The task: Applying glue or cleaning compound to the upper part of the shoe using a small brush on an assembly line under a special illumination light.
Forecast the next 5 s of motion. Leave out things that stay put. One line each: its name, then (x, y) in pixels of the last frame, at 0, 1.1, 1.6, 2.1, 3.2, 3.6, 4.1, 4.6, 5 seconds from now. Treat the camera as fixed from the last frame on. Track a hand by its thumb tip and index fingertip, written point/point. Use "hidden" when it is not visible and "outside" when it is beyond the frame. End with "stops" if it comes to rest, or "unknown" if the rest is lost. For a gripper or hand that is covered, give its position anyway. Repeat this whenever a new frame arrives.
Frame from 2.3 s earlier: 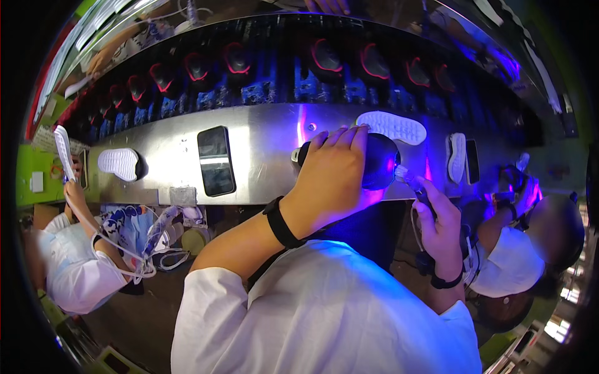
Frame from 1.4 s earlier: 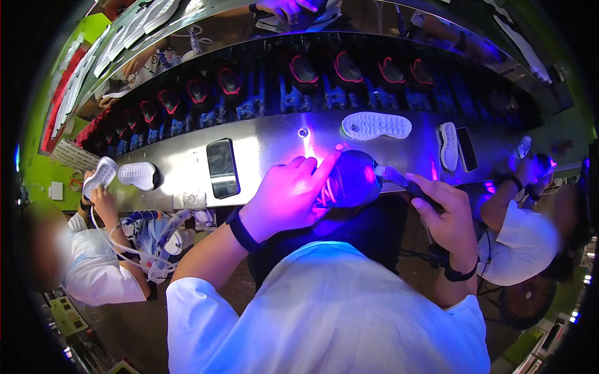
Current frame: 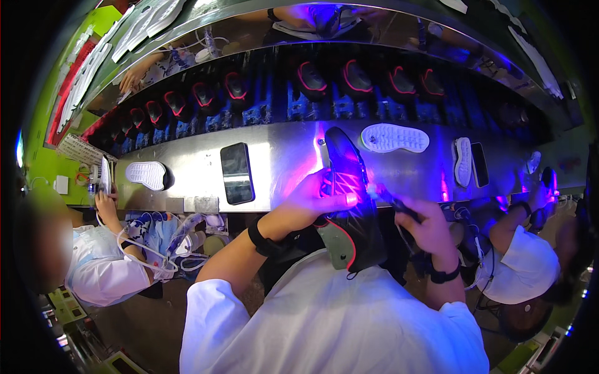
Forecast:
small glue brush with hose: (393, 201) (403, 217) (419, 203) (429, 192) (434, 151) (448, 168) (428, 187) (435, 174) (437, 176)
black shoe upper with red trim: (349, 201) (340, 197) (354, 200) (384, 195) (394, 172) (432, 181) (386, 160) (265, 89) (297, 85)
left hand: (356, 200)/(358, 175) (339, 180)/(337, 169) (335, 169)/(352, 178) (357, 190)/(387, 208) (394, 211)/(389, 148) (421, 216)/(413, 157) (388, 166)/(372, 138) (271, 77)/(265, 76) (306, 74)/(297, 67)
right hand: (397, 217)/(394, 195) (410, 229)/(402, 211) (426, 219)/(423, 194) (441, 208)/(439, 184) (436, 167)/(436, 138) (450, 187)/(454, 163) (431, 201)/(431, 182) (435, 194)/(438, 176) (436, 195)/(435, 185)

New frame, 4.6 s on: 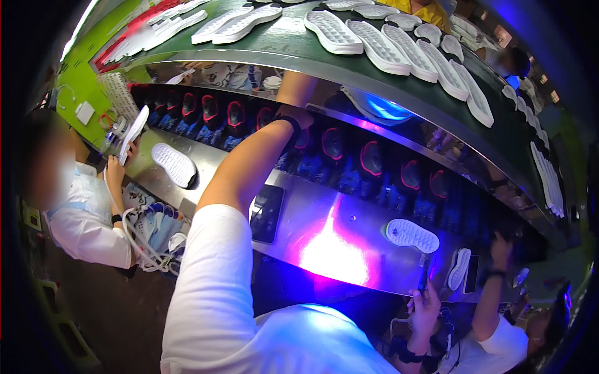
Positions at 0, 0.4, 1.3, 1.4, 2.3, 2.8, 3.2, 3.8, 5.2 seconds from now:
small glue brush with hose: (424, 274) (425, 275) (400, 268) (388, 268) (379, 278) (384, 306) (392, 310) (418, 301) (429, 282)
black shoe upper with red trim: (299, 138) (330, 148) stops
black shoe upper with red trim: (332, 144) (338, 152) (379, 271) (360, 280) (347, 281) (359, 284) (381, 286) (403, 270) (415, 288)
left hand: (311, 122)/(306, 117) (344, 131)/(339, 120) (363, 279)/(363, 237) (354, 301)/(364, 263) (338, 306)/(355, 292) (354, 309)/(372, 287) (376, 304)/(393, 276) (409, 288)/(413, 250) (398, 313)/(409, 272)
right hand: (416, 292)/(426, 277) (416, 292)/(420, 282) (396, 281)/(401, 269) (386, 281)/(389, 270) (380, 287)/(382, 276) (382, 316)/(384, 303) (390, 321)/(391, 308) (414, 313)/(422, 300) (428, 294)/(429, 280)

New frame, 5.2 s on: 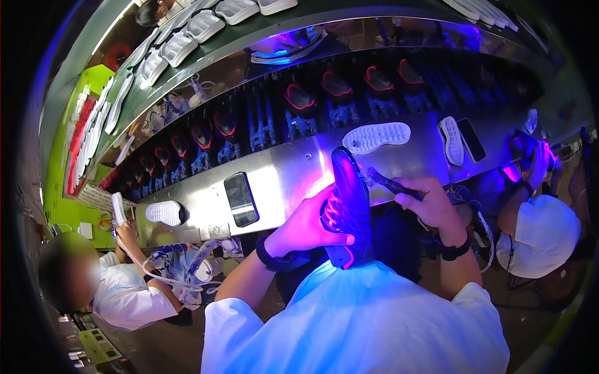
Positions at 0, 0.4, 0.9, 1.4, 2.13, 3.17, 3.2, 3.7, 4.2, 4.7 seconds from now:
small glue brush with hose: (390, 184) (386, 175) (379, 197) (394, 218) (406, 201) (398, 204) (401, 200) (401, 186) (402, 186) (399, 179)
black shoe upper with red trim: (348, 208) (351, 207) (325, 204) (334, 193) (334, 196) (339, 195) (343, 191) (363, 151) (347, 180) (345, 178)
left hand: (353, 242)/(350, 187) (354, 228)/(353, 194) (335, 216)/(335, 193) (337, 202)/(333, 174) (324, 184)/(334, 182) (320, 194)/(359, 201) (322, 192)/(361, 200) (347, 186)/(341, 140) (333, 192)/(355, 191) (348, 200)/(362, 190)
right hand: (396, 199)/(390, 182) (388, 190)/(385, 176) (382, 208)/(377, 192) (401, 230)/(394, 216) (417, 216)/(409, 196) (395, 211)/(391, 194) (397, 213)/(393, 196) (405, 201)/(404, 185) (415, 199)/(412, 179) (408, 190)/(406, 173)

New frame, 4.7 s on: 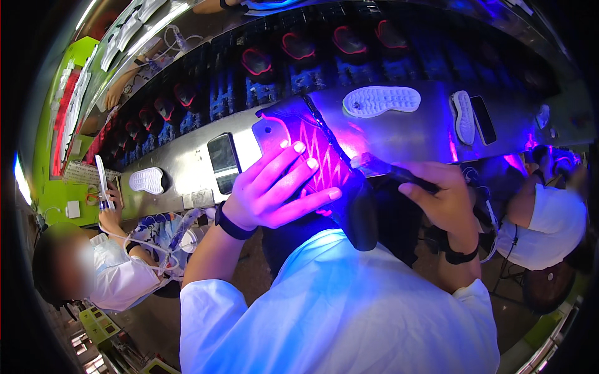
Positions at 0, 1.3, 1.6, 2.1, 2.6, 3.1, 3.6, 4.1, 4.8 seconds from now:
small glue brush with hose: (391, 171) (428, 141) (421, 145) (431, 153) (406, 144) (376, 150) (379, 167) (395, 196) (417, 203)
black shoe upper with red trim: (318, 168) (200, 89) (215, 85) (246, 69) stops
black shoe upper with red trim: (256, 62) (256, 62) (256, 62) (290, 56) (332, 124) (335, 187) (334, 184) (344, 182) (380, 168)
left hand: (321, 194)/(338, 190) (220, 67)/(211, 69) (230, 64)/(219, 64) (292, 38)/(283, 34) (343, 138)/(313, 105) (344, 209)/(341, 183) (340, 208)/(348, 186) (354, 206)/(358, 176) (387, 184)/(383, 142)
right hand: (401, 188)/(402, 165) (432, 164)/(432, 146) (424, 167)/(426, 150) (430, 174)/(432, 161) (407, 160)/(405, 150) (379, 160)/(380, 148) (383, 178)/(382, 165) (396, 207)/(392, 195) (415, 221)/(411, 206)

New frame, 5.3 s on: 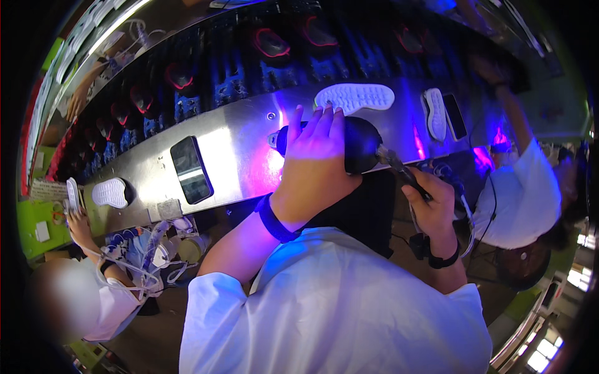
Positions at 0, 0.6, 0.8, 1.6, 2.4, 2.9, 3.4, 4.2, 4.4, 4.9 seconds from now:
small glue brush with hose: (402, 171) (379, 141) (385, 137) (381, 156) (398, 200) (407, 178) (416, 151) (397, 159) (373, 132) (392, 118)
black shoe upper with red trim: (337, 145) (318, 135) (325, 154) (353, 178) (334, 164) (333, 166) (354, 162) (332, 167) (344, 137) (333, 119)
left hand: (353, 167)/(338, 108) (307, 175)/(306, 106) (324, 201)/(317, 128) (353, 196)/(345, 156) (339, 168)/(330, 144) (313, 145)/(327, 148) (319, 153)/(346, 161) (313, 145)/(343, 143) (329, 143)/(335, 119) (312, 122)/(307, 99)
right hand: (404, 189)/(407, 170) (381, 155)/(377, 139) (388, 153)/(384, 132) (387, 174)/(384, 154) (407, 214)/(403, 197) (412, 194)/(410, 175) (423, 167)/(419, 144) (387, 170)/(386, 151) (378, 148)/(376, 131) (394, 140)/(391, 125)

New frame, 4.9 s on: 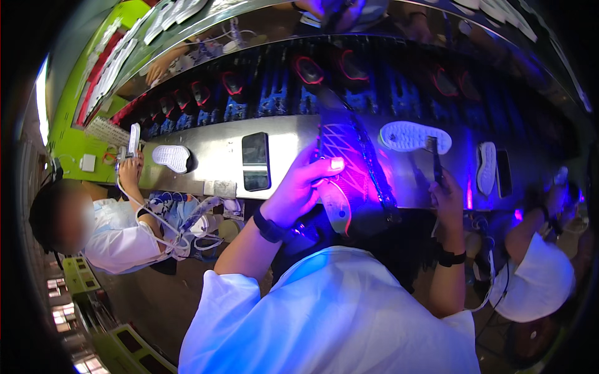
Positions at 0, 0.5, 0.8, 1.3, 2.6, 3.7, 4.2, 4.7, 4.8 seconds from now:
small glue brush with hose: (436, 162) (443, 166) (438, 165) (433, 162) (384, 188) (402, 217) (408, 220) (417, 234) (421, 233)
black shoe upper with red trim: (354, 168) (267, 81) (268, 82) (298, 74) stops
black shoe upper with red trim: (308, 70) (308, 70) (308, 70) (352, 71) (342, 204) (360, 205) (371, 204) (387, 202) (392, 200)
left hand: (338, 165)/(344, 137) (282, 62)/(271, 62) (275, 48)/(267, 43) (350, 53)/(340, 47) (344, 231)/(352, 212) (369, 233)/(374, 201) (379, 225)/(383, 195) (398, 215)/(395, 180) (404, 208)/(400, 174)
right hand: (432, 185)/(434, 168) (438, 183)/(442, 170) (433, 183)/(437, 169) (428, 180)/(431, 166) (386, 201)/(387, 191) (402, 230)/(400, 219) (408, 232)/(406, 220) (415, 247)/(410, 239) (417, 247)/(416, 236)

